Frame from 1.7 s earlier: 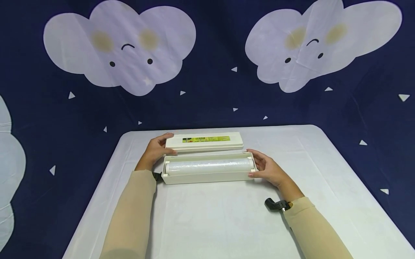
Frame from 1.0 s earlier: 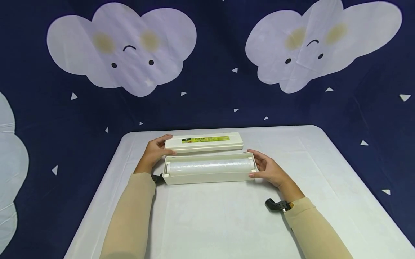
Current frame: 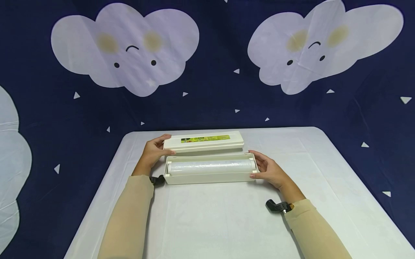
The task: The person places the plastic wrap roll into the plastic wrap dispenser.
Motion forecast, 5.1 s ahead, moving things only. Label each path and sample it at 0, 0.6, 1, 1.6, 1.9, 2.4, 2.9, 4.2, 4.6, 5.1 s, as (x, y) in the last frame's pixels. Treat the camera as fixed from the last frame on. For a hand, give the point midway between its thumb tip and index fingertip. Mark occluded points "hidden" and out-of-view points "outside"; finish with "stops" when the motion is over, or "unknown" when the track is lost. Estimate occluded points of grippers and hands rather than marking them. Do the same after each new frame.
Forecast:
white dispenser lid with green label: (204, 141) (203, 142) (203, 141) (202, 142) (204, 141) (207, 142) (208, 144) (208, 148) stops

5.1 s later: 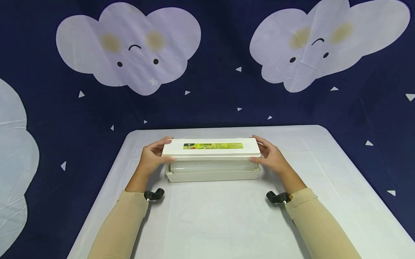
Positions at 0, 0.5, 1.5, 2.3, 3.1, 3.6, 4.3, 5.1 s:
white dispenser lid with green label: (211, 148) (211, 150) (213, 155) (214, 158) stops
left hand: (172, 151) (172, 153) (175, 159) (175, 164) (175, 166) (175, 167) (176, 166) (178, 164)
right hand: (252, 147) (251, 148) (253, 154) (253, 159) stops

